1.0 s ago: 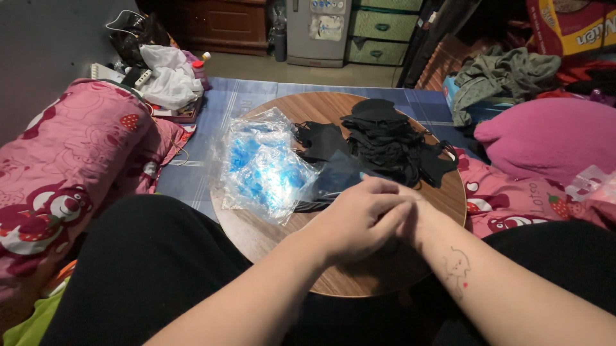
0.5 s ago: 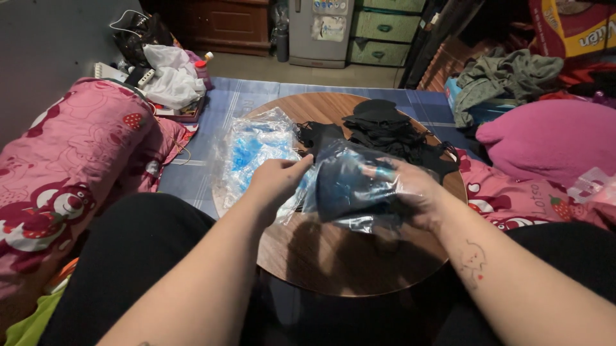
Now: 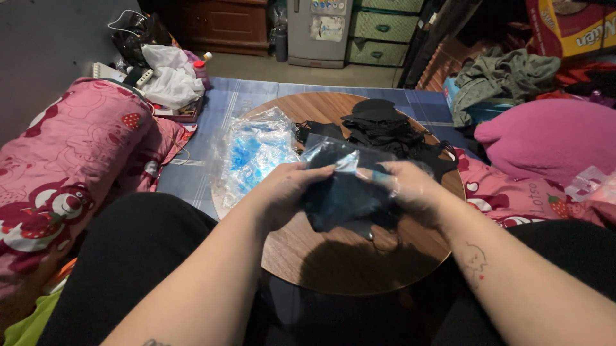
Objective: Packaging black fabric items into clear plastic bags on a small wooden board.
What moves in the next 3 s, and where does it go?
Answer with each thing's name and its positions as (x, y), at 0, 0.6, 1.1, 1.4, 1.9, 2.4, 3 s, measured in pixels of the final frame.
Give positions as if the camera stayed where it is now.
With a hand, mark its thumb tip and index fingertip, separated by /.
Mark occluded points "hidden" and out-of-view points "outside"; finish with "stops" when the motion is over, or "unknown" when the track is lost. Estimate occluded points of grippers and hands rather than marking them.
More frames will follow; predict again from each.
clear plastic bag with black fabric masks: (350, 186) (343, 174) (354, 182) (349, 185) (349, 183) (347, 170) (355, 140)
left hand: (338, 170)/(331, 174) (319, 156)/(314, 165) (333, 160)/(325, 172) (335, 166)/(329, 173) (330, 165)/(327, 173) (319, 149)/(323, 157) (322, 137)/(326, 142)
right hand: (345, 183)/(356, 188) (387, 133)/(385, 170) (377, 162)/(372, 140) (372, 168)/(370, 159) (373, 164)/(381, 153) (393, 152)/(391, 146) (364, 159)/(366, 153)

